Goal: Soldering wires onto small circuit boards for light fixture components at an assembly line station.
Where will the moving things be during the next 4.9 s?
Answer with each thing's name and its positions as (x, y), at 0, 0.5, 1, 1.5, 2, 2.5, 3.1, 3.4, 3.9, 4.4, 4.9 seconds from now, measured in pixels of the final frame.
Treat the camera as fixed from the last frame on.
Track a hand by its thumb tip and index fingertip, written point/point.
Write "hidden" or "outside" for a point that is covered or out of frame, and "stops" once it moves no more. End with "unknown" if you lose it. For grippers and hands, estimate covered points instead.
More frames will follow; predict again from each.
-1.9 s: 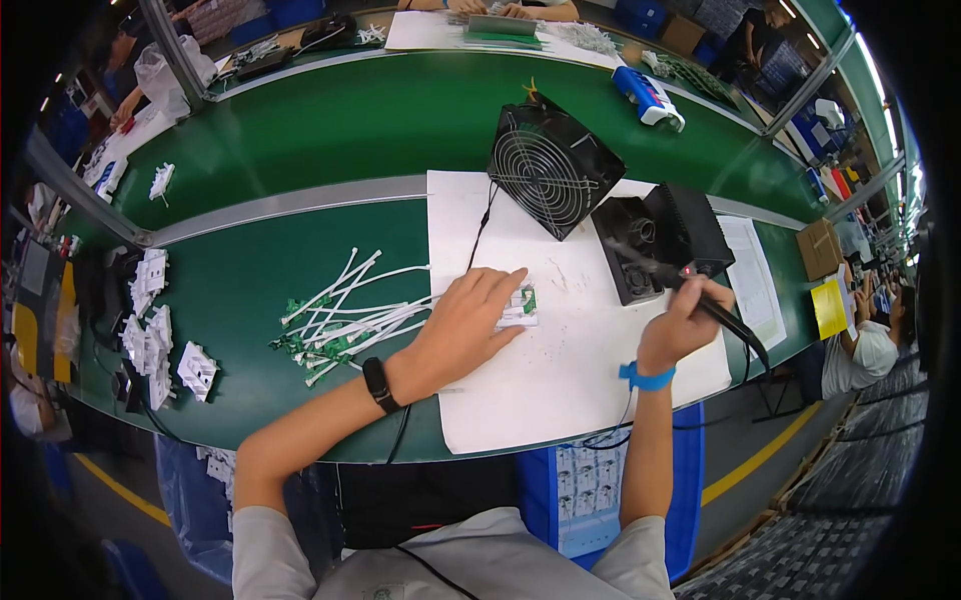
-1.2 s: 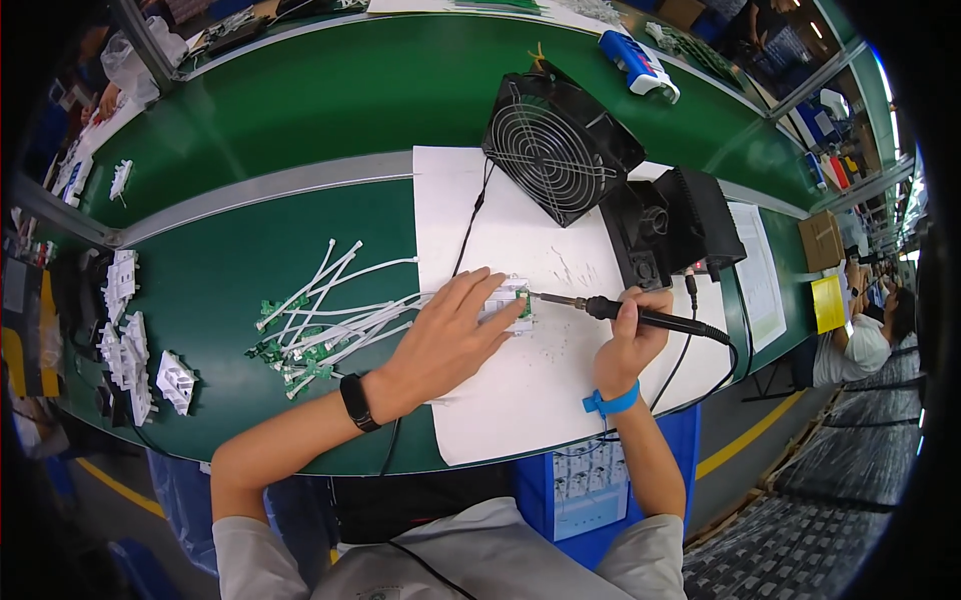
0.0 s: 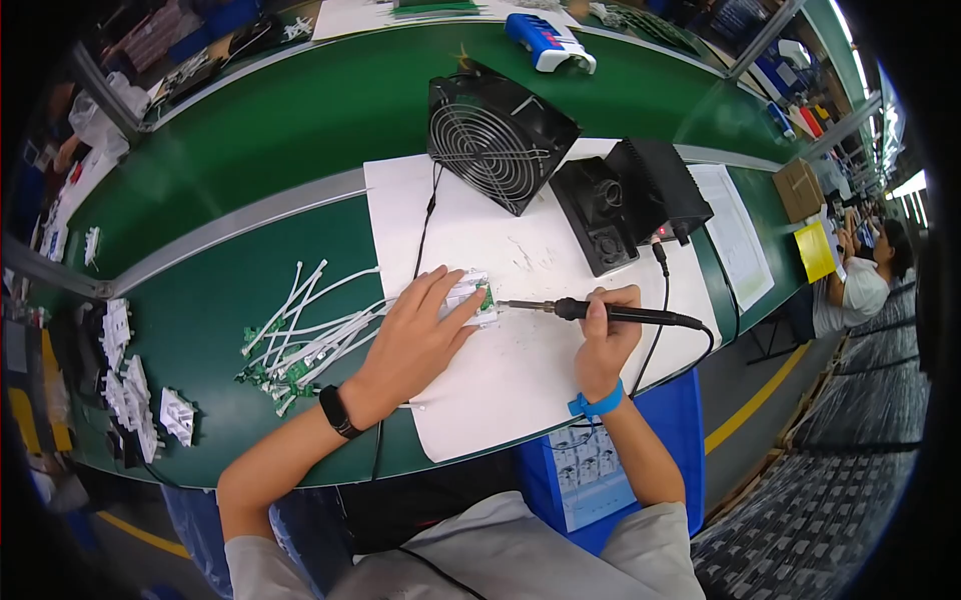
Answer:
black soldering iron: (596, 310) (587, 311) (617, 300) (573, 303) (572, 299) (595, 304) (593, 302) (589, 305) (626, 306) (657, 214) (620, 202)
white plastic housing with wired board: (471, 298) (478, 299) (479, 305) (473, 304) (463, 303) (467, 301) (465, 301) (463, 301) (465, 301) (453, 310) (370, 326)
left hand: (466, 328)/(481, 292) (466, 330)/(478, 293) (464, 346)/(483, 301) (496, 337)/(482, 292) (497, 338)/(482, 293) (498, 342)/(479, 295) (497, 339)/(479, 294) (496, 341)/(477, 296) (495, 340)/(481, 295) (505, 341)/(489, 293) (484, 309)/(458, 241)
right hand: (587, 298)/(597, 302) (577, 299)/(587, 303) (616, 289)/(619, 292) (558, 296)/(574, 294) (566, 287)/(573, 291) (605, 292)/(610, 295) (599, 289)/(603, 295) (595, 292)/(601, 299) (645, 293)/(641, 303) (654, 199)/(655, 203) (624, 240)/(633, 221)

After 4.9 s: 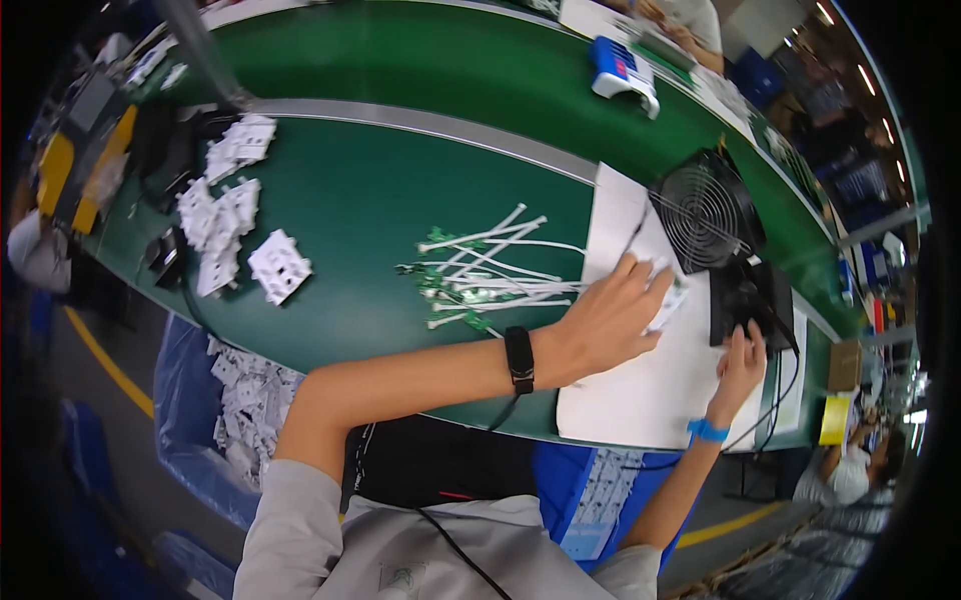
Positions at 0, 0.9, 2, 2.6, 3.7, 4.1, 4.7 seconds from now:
white plastic housing with wired board: (665, 297) (294, 53) stops
white plastic housing: (279, 265) (306, 303) (370, 264) (419, 219) (468, 256) (537, 207) (657, 292)
small green circuit board with white wire: hidden (453, 233) (526, 121) (486, 202) (511, 254) (580, 228) (666, 290)
left hand: (651, 327)/(662, 267) (344, 321)/(331, 272) (422, 282)/(367, 220) (439, 214)/(409, 206) (485, 267)/(470, 244) (552, 210)/(539, 188) (661, 292)/(655, 270)
right hand: (740, 330)/(748, 320) (450, 233)/(456, 222) (515, 116)/(526, 115) (491, 206)/(488, 201) (508, 259)/(507, 247) (588, 254)/(584, 244) (721, 320)/(716, 320)

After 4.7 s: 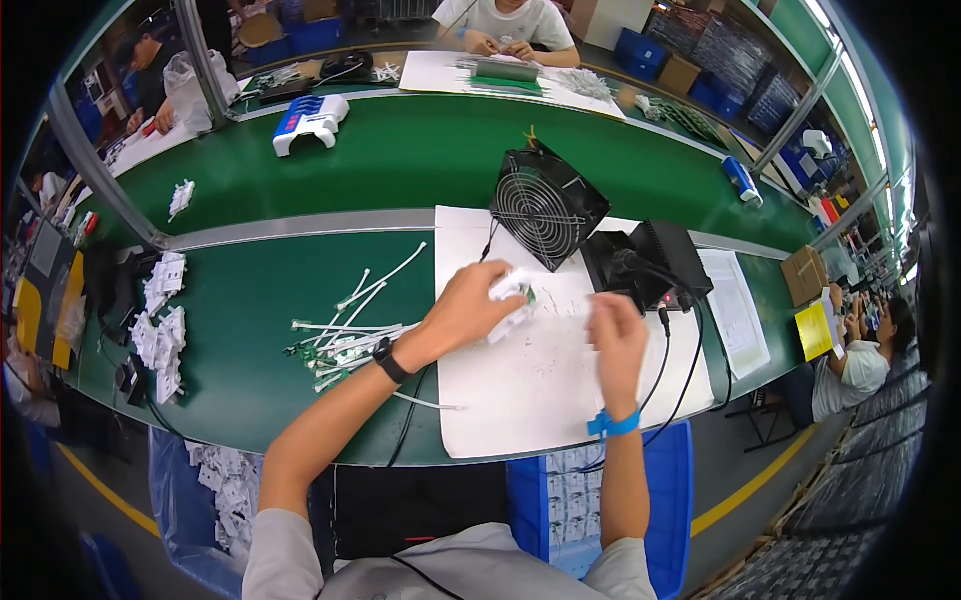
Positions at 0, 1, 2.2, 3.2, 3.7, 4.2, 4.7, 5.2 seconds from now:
black soldering iron: (649, 267) (665, 326) (602, 332) (599, 354) (596, 346) (621, 341) (597, 349) (583, 349)
white plastic housing: (510, 301) (512, 334) (508, 334) (505, 330) (502, 331) (510, 338) (517, 336) (518, 338)
small green circuit board with white wire: (529, 295) (524, 328) (523, 333) (518, 333) (517, 332) (522, 330) (527, 315) (529, 316)
left hand: (520, 299)/(514, 282) (509, 354)/(517, 315) (498, 360)/(516, 331) (489, 352)/(515, 326) (485, 352)/(515, 325) (489, 375)/(512, 338) (509, 374)/(518, 337) (514, 376)/(513, 341)
right hand: (594, 301)/(592, 302) (662, 310)/(662, 318) (599, 318)/(603, 330) (598, 339)/(602, 350) (592, 336)/(595, 346) (605, 336)/(620, 335) (582, 342)/(594, 343) (566, 341)/(580, 343)

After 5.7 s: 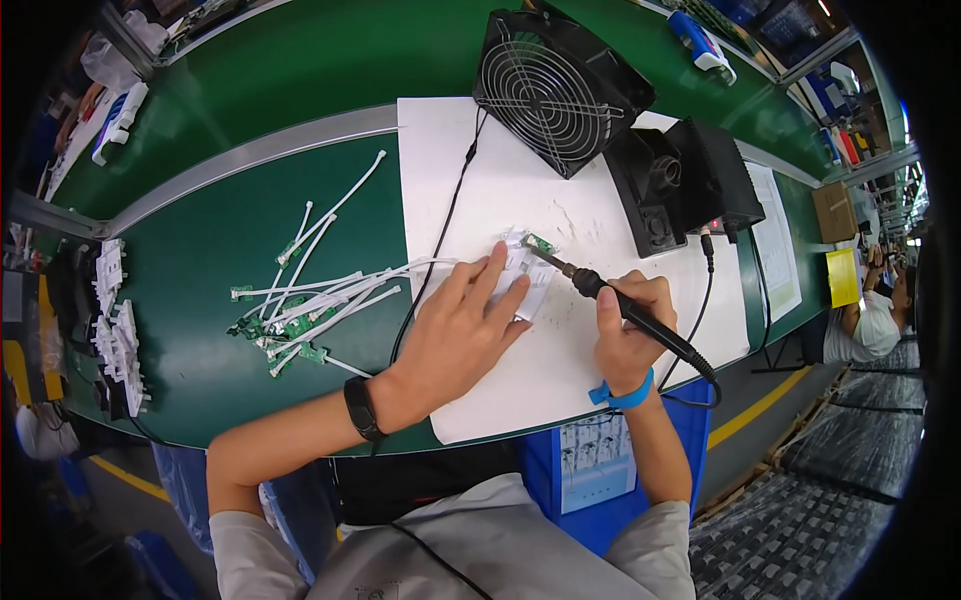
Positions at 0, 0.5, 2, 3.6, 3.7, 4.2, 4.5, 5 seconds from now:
black soldering iron: (613, 297) (641, 303) (754, 254) (700, 192) stops
white plastic housing: (524, 274) (525, 273) (513, 273) (95, 181) stops
small green circuit board with white wire: (538, 244) (536, 247) (527, 248) (106, 177) stops
white plastic housing: (134, 391) (134, 391) (134, 391) (134, 391) (134, 391) (134, 391) (129, 387) (122, 342)
small green circuit board with white wire: (287, 253) (287, 253) (287, 253) (287, 253) (291, 248) (255, 207) (229, 254) (270, 230)
left hand: (514, 325)/(520, 281) (515, 326)/(520, 282) (516, 326)/(518, 282) (244, 153)/(203, 107) (197, 252)/(171, 202) (125, 377)/(102, 370) (145, 388)/(118, 385) (150, 341)/(104, 318)
right hand: (594, 284)/(612, 287) (630, 289)/(643, 295) (766, 240)/(758, 250) (351, 261)/(354, 247) (310, 248)/(298, 230) (278, 198)/(272, 193) (268, 232)/(249, 232) (310, 217)/(299, 214)

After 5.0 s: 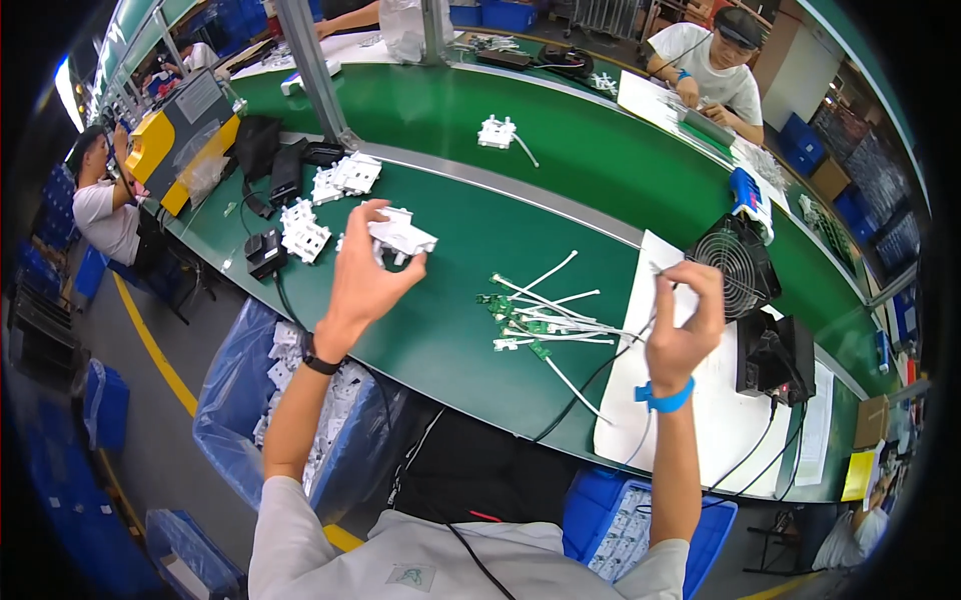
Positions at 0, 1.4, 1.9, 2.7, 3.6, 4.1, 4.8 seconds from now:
black soldering iron: (781, 357) (781, 357) (781, 357) (783, 364) (748, 400) (736, 400) (738, 396)
white plastic housing: (399, 235) (579, 315) (639, 284) (664, 366) (674, 366) stops
small green circuit board with white wire: (658, 270) (598, 315) (662, 298) (679, 364) stops
left hand: (416, 256)/(383, 205) (578, 340)/(594, 281) (646, 288)/(654, 260) (670, 363)/(679, 335) (648, 383)/(681, 362) (639, 385)/(677, 368) (640, 382)/(678, 362)
right hand: (657, 276)/(668, 273) (599, 314)/(595, 305) (652, 327)/(649, 323) (776, 356)/(767, 366) (752, 399)/(749, 403) (738, 400)/(739, 403) (740, 393)/(738, 400)

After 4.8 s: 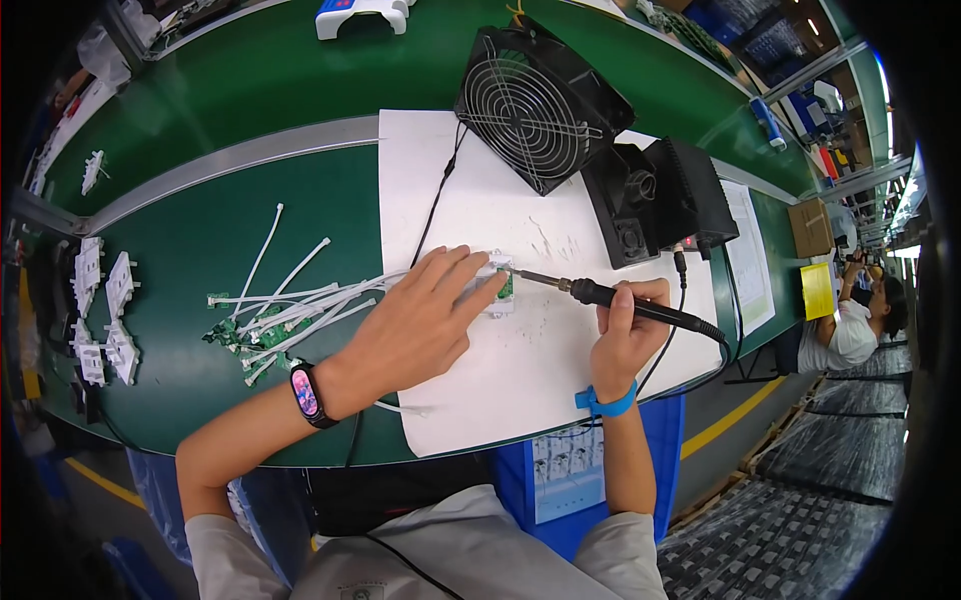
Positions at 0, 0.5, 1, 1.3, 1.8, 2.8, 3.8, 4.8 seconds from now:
black soldering iron: (616, 298) (629, 310) (623, 320) (617, 317) (642, 312) (593, 319) (608, 318) (608, 313)
small green circuit board with white wire: (505, 283) (503, 285) (498, 287) (497, 286) (500, 286) (511, 260) stops
left hand: (454, 322)/(497, 274) (449, 321)/(496, 275) (440, 314)/(493, 277) (441, 315)/(490, 277) (436, 326)/(481, 290) (499, 338)/(491, 289) stops
right hand: (620, 284)/(621, 293) (642, 296)/(637, 305) (616, 305)/(622, 314) (606, 305)/(614, 310) (636, 300)/(637, 300) (584, 307)/(604, 313) (613, 308)/(616, 313) (623, 296)/(623, 312)

